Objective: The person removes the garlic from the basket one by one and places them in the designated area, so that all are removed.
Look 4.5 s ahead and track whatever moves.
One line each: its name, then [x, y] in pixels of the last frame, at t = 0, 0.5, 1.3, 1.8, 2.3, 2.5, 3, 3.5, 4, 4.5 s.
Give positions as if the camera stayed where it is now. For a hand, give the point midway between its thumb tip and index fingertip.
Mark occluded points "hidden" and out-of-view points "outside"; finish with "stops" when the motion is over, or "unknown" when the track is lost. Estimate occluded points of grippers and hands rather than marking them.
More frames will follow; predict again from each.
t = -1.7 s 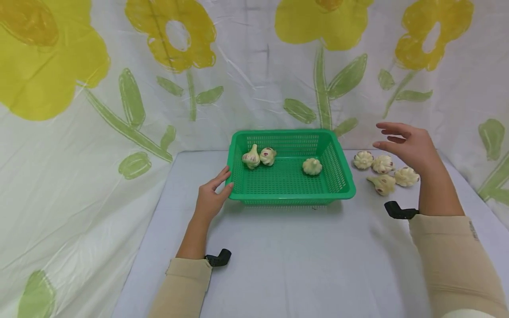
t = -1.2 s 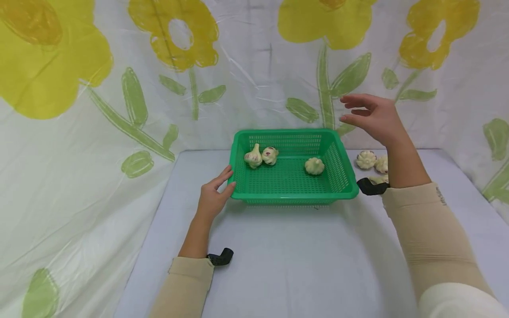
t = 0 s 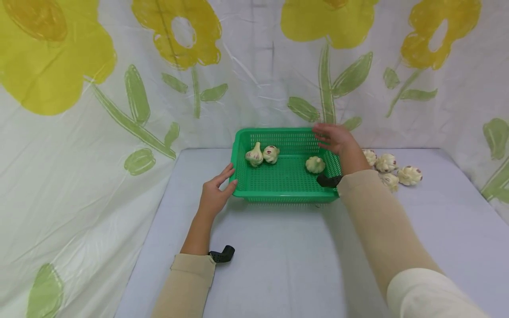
white garlic bulb with purple marks: [316, 164] [316, 164] [315, 165] [311, 165] [308, 164] [308, 164] [308, 162] [304, 157] [301, 150] [300, 140]
right hand: [312, 125] [306, 139] [301, 155] [303, 160] [303, 161] [303, 161] [303, 159] [300, 155] [297, 149] [298, 137]

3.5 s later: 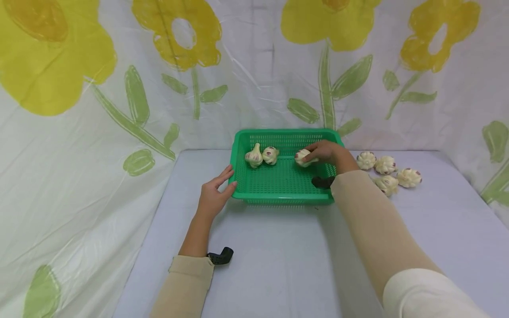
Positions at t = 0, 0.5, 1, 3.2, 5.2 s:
white garlic bulb with purple marks: [304, 158] [300, 152] [300, 142] [437, 179] hidden
right hand: [299, 156] [296, 150] [297, 139] [439, 174] unknown

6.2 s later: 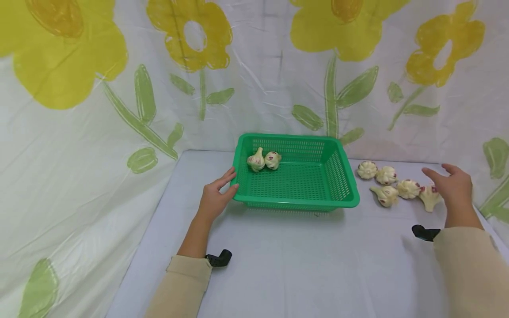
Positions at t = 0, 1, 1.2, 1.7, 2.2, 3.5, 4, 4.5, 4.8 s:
right hand: [434, 164] [350, 98] [342, 95] [315, 103] [285, 120] [265, 160] stops

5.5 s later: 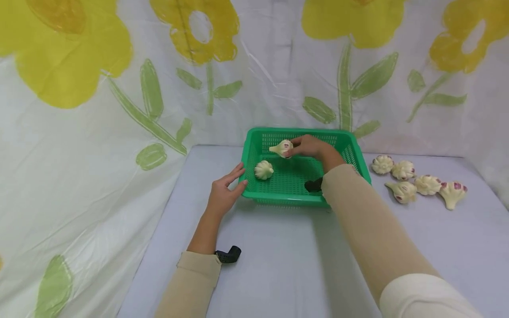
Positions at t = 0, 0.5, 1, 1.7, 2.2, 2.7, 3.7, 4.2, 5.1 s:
white garlic bulb with purple marks: [283, 148] [295, 135] [333, 123] [414, 145] hidden hidden [437, 204] [434, 206] [431, 208]
right hand: [282, 151] [294, 136] [331, 124] [410, 145] unknown

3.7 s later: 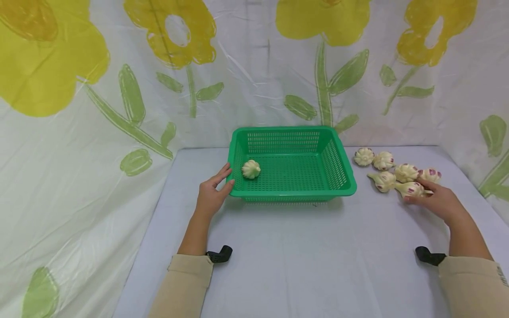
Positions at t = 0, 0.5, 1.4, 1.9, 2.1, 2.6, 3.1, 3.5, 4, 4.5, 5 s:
right hand: [411, 187] [416, 183] [413, 131] [364, 106] [345, 100] [302, 103] [271, 111] [261, 116] [248, 151] [245, 163] [246, 168]

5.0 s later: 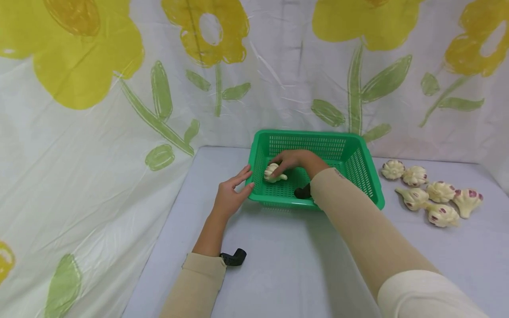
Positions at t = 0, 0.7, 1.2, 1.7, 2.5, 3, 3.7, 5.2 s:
white garlic bulb with thin purple stripes: [274, 173] [277, 171] [277, 170] [276, 169] [276, 159] [282, 149] [311, 129] [468, 180]
right hand: [266, 171] [270, 173] [272, 173] [271, 170] [269, 159] [276, 149] [305, 127] [452, 173]

